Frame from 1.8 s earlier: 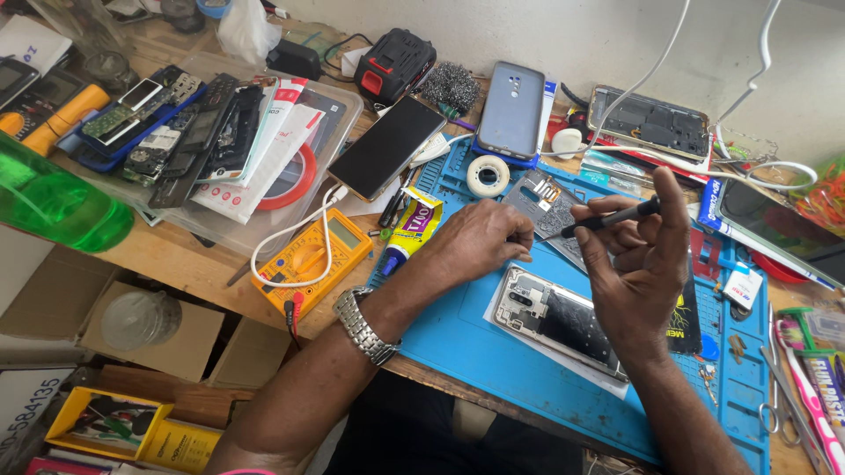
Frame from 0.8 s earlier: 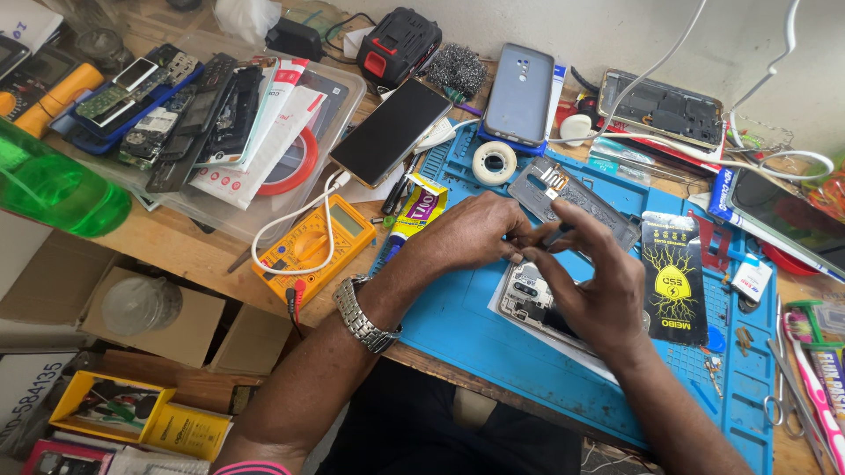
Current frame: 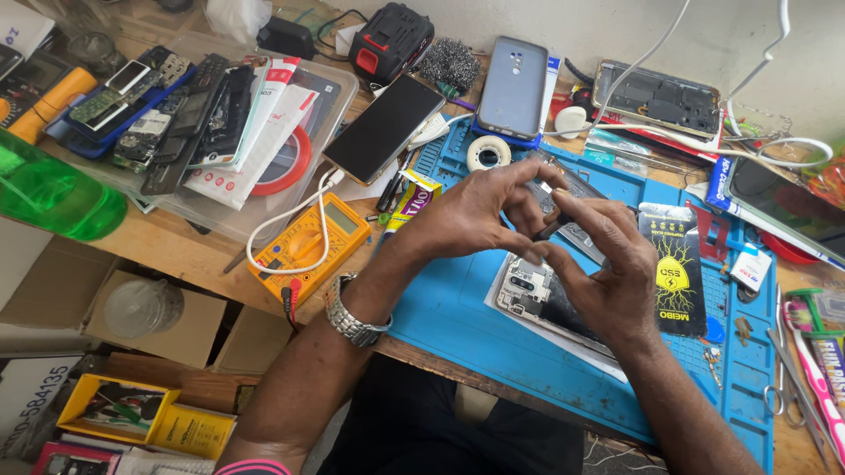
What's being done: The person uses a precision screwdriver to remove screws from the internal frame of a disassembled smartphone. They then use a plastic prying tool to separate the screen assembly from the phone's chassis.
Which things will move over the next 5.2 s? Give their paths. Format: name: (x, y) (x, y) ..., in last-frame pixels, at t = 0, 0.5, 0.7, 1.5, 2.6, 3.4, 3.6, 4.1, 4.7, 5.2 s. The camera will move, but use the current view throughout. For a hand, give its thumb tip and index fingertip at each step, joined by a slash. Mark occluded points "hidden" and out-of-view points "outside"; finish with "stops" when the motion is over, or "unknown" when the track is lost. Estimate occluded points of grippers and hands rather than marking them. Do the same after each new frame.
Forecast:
black precision screwdriver: (552, 227) (546, 225) (548, 230) (553, 223) (551, 227) (550, 230) (567, 223) (628, 203) (634, 205) (570, 244)
left hand: (537, 258)/(560, 185) (542, 265)/(572, 190) (534, 274)/(561, 188) (507, 245)/(525, 222) (509, 259)/(515, 249) (529, 264)/(553, 218) (508, 255)/(516, 243) (508, 258)/(506, 256) (513, 223)/(518, 219) (522, 276)/(526, 253)
right hand: (537, 246)/(558, 195) (534, 251)/(557, 197) (537, 248)/(558, 198) (540, 251)/(574, 182) (537, 251)/(566, 188) (541, 248)/(570, 190) (556, 238)/(594, 177) (609, 213)/(679, 160) (616, 214)/(686, 152) (558, 256)/(579, 197)

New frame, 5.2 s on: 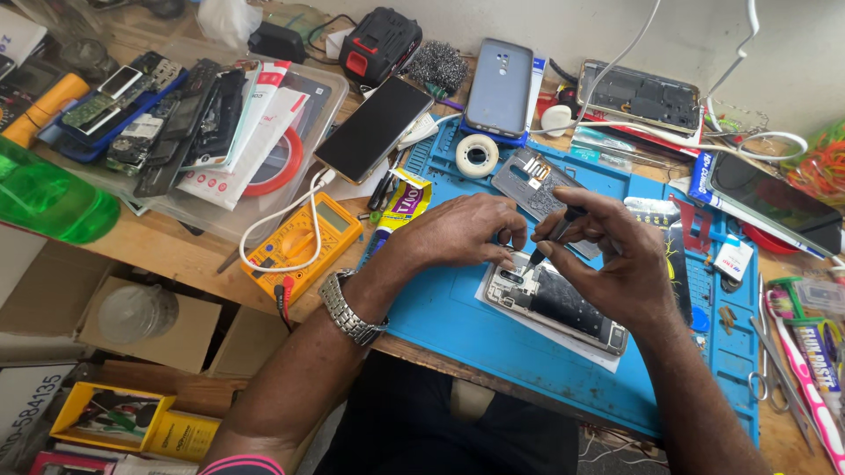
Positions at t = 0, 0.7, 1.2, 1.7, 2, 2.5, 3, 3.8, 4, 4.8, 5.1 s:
black precision screwdriver: (554, 235) (548, 233) (548, 242) (552, 232) (557, 237) (548, 242) (553, 236) (572, 227) (597, 220) (528, 251) (531, 251)
left hand: (511, 269)/(515, 247) (510, 269)/(514, 249) (527, 270)/(554, 218) (553, 274)/(585, 201) (557, 268)/(579, 204) (545, 272)/(562, 210) (542, 266)/(569, 212) (522, 265)/(519, 250) (512, 247)/(504, 235) (500, 257)/(501, 243) (498, 253)/(545, 207)
right hand: (544, 247)/(561, 189) (531, 252)/(552, 201) (543, 262)/(546, 203) (547, 258)/(551, 201) (554, 257)/(554, 207) (543, 261)/(555, 210) (535, 265)/(551, 211) (574, 239)/(617, 183) (577, 238)/(626, 183) (509, 278)/(529, 227) (523, 270)/(529, 219)

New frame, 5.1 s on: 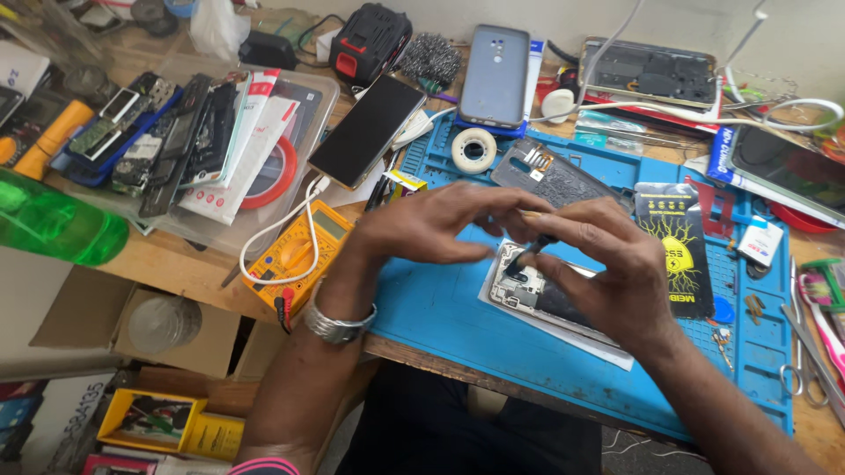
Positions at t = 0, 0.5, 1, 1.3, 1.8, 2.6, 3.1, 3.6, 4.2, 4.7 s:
black precision screwdriver: (529, 252) (525, 254) (528, 250) (528, 251) (528, 249) (558, 229) (586, 200) (610, 190) (568, 225) (549, 248)
left hand: (496, 256)/(542, 205) (518, 291)/(571, 210) (518, 294)/(565, 203) (519, 291)/(557, 205) (517, 290)/(565, 215) (501, 249)/(513, 233) (519, 236)/(514, 224) (493, 250)/(490, 235) (502, 219)/(496, 218) (504, 218)/(502, 211)
right hand: (524, 272)/(524, 219) (520, 267)/(513, 222) (522, 271)/(522, 218) (521, 271)/(524, 220) (519, 276)/(522, 216) (547, 246)/(585, 167) (572, 212)/(636, 146) (587, 205)/(663, 135) (560, 231)/(587, 161) (539, 264)/(546, 204)

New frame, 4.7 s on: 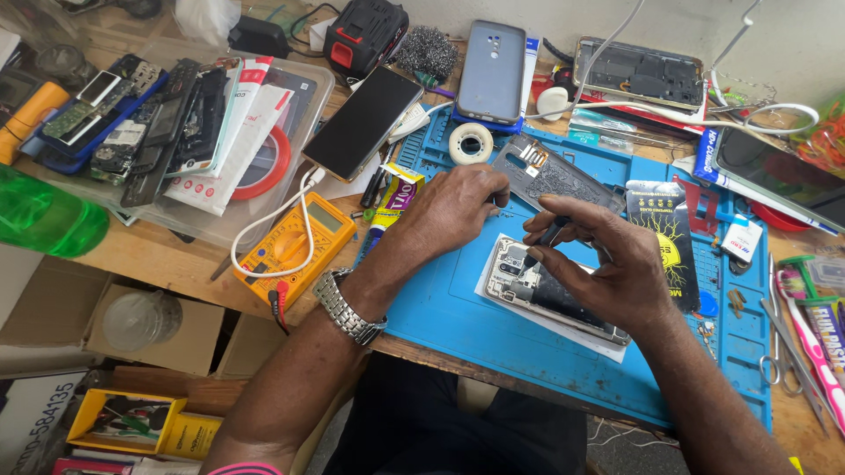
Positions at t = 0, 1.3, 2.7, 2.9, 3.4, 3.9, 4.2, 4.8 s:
black precision screwdriver: (545, 240) (564, 252) (553, 252) (559, 249) (595, 236) (539, 264) (532, 259) (516, 260)
left hand: (498, 212)/(497, 205) (545, 292)/(594, 206) (551, 283)/(580, 218) (548, 276)/(581, 210) (527, 243)/(537, 225) (511, 260)/(519, 234) (508, 263)/(515, 240) (507, 244)/(534, 216)
right hand: (535, 256)/(544, 196) (563, 264)/(564, 220) (544, 269)/(571, 223) (544, 271)/(572, 215) (575, 255)/(635, 181) (525, 282)/(559, 222) (512, 278)/(545, 220) (507, 282)/(512, 221)

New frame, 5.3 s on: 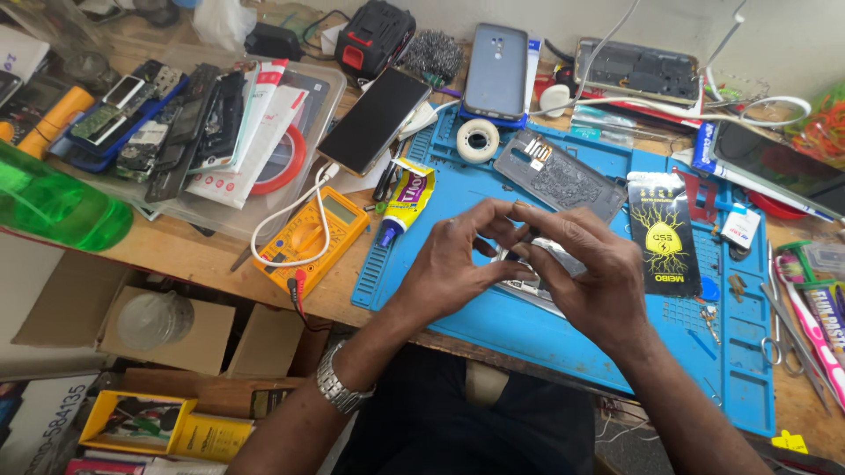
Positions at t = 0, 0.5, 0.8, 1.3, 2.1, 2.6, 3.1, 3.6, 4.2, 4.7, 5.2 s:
black precision screwdriver: (520, 244) (521, 246) (526, 244) (520, 248) (546, 232) (600, 195) (574, 229) (561, 236) (558, 234) (593, 218) (563, 231)
left hand: (526, 267)/(521, 209) (516, 269)/(515, 208) (520, 277)/(525, 205) (521, 271)/(527, 209) (490, 268)/(492, 247) (512, 243)/(511, 224) (513, 207)/(516, 200) (520, 207)/(520, 194) (531, 212)/(547, 193) (525, 269)/(538, 231) (499, 297)/(529, 228)
right hand: (519, 256)/(522, 201) (514, 263)/(518, 208) (516, 263)/(517, 213) (515, 261)/(519, 206) (540, 249)/(580, 173) (586, 210)/(661, 134) (568, 235)/(607, 175) (557, 244)/(582, 189) (548, 257)/(577, 190) (574, 237)/(638, 167) (554, 249)/(584, 191)

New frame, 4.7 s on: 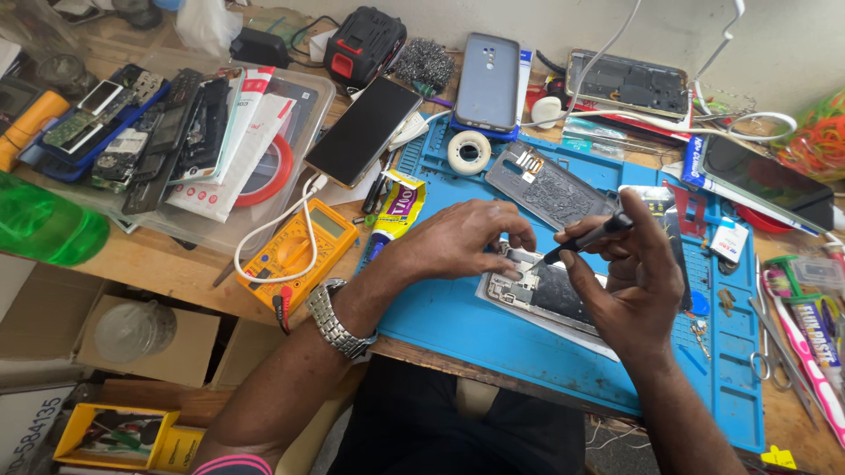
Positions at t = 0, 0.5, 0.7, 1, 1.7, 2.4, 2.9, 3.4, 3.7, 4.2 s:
black precision screwdriver: (584, 239) (553, 251) (557, 250) (557, 249) (560, 248) (731, 281) (676, 314) (654, 315) (664, 307) (663, 307)
left hand: (514, 288)/(528, 248) (488, 315)/(519, 244) (493, 310)/(521, 245) (501, 298)/(521, 254) (503, 286)/(519, 254) (493, 304)/(523, 240) (516, 330)/(554, 301) (548, 317)/(585, 288) (650, 327)/(693, 269) (655, 341)/(697, 272)
right hand: (565, 257)/(629, 190) (544, 269)/(575, 212) (547, 267)/(582, 210) (545, 267)/(579, 209) (545, 268)/(588, 205) (691, 289)/(806, 257) (646, 326)/(724, 285) (631, 334)/(678, 284) (656, 321)/(693, 278) (659, 320)/(692, 279)

